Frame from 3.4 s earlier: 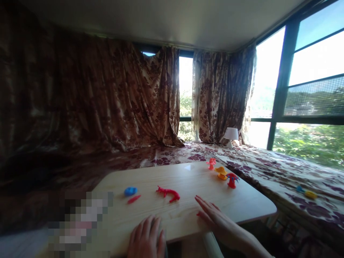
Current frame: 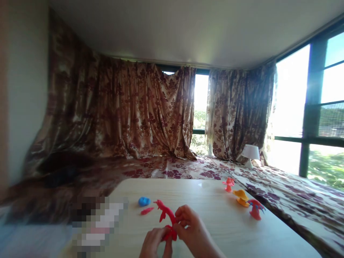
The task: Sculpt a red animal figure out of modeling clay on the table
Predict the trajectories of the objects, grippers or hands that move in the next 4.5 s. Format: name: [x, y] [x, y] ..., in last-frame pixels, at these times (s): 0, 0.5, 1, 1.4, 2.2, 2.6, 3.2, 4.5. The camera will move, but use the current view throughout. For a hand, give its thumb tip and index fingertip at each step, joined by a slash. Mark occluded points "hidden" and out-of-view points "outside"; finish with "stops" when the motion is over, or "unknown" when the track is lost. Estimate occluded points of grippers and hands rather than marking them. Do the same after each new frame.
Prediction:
red clay animal figure: [169, 213] [169, 213] [169, 216] [165, 218] [161, 224] [173, 211] [168, 218] [173, 217]
right hand: [176, 228]/[177, 221] [174, 227]/[177, 224] [175, 228]/[176, 226] [172, 228]/[173, 229] [170, 230]/[170, 232] [180, 222]/[182, 221] [178, 227]/[179, 226] [181, 225]/[183, 226]

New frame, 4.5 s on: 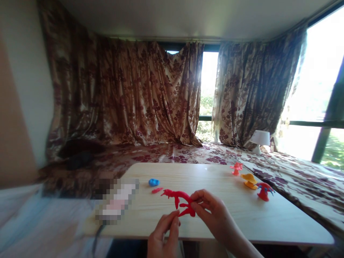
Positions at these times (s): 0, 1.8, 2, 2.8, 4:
red clay animal figure: [182, 196] [185, 194] [191, 186] [187, 189] [182, 186]
small rolled red clay piece: [183, 213] [186, 212] [193, 200] hidden hidden
right hand: [190, 202]/[191, 203] [195, 200]/[195, 198] [201, 191]/[197, 189] [195, 195]/[192, 193] [200, 190]/[197, 191]

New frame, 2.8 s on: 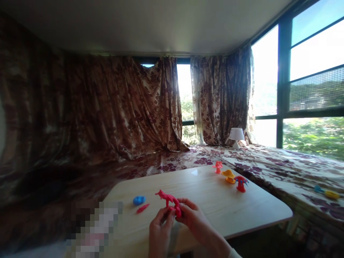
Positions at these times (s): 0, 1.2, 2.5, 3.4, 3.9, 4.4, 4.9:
red clay animal figure: [171, 200] [166, 198] [172, 199] [171, 201] [169, 205] [168, 208] [165, 207]
left hand: [175, 212]/[175, 209] [168, 203]/[167, 202] [176, 207]/[173, 203] [174, 208]/[171, 200] [172, 209]/[171, 201] [172, 208]/[171, 202] [170, 206]/[169, 203]
right hand: [179, 204]/[176, 203] [183, 198]/[182, 199] [179, 203]/[181, 206] [177, 206]/[177, 209] [176, 210]/[176, 211] stops

